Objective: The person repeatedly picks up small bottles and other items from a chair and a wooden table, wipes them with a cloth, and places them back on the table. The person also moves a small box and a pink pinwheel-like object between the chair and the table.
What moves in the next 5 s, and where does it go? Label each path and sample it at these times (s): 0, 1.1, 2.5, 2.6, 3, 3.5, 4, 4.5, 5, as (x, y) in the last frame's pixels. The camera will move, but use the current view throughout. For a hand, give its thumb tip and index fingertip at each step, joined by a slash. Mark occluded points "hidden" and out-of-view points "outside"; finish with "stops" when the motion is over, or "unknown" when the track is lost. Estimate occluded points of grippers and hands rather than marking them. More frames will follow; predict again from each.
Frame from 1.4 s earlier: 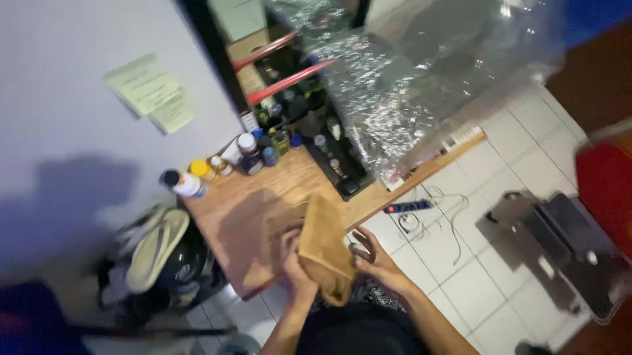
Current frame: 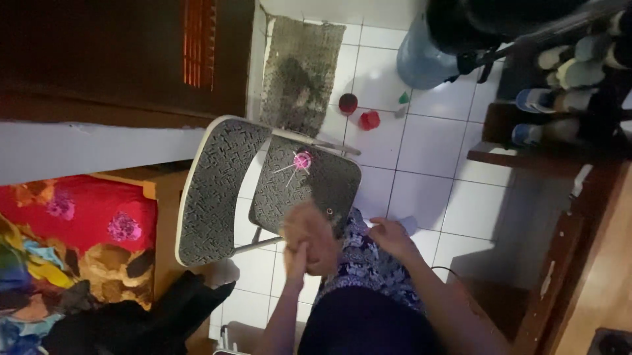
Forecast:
tan cloth: (310, 237) (304, 202) hidden hidden hidden hidden hidden hidden hidden
pink pinwheel-like object with white sticks: (302, 161) (327, 150) outside outside outside outside outside outside outside
left hand: (308, 240)/(303, 237) (332, 158)/(313, 155) outside outside outside outside outside outside outside
right hand: (371, 233)/(373, 221) (342, 218)/(341, 212) outside outside outside outside outside outside outside

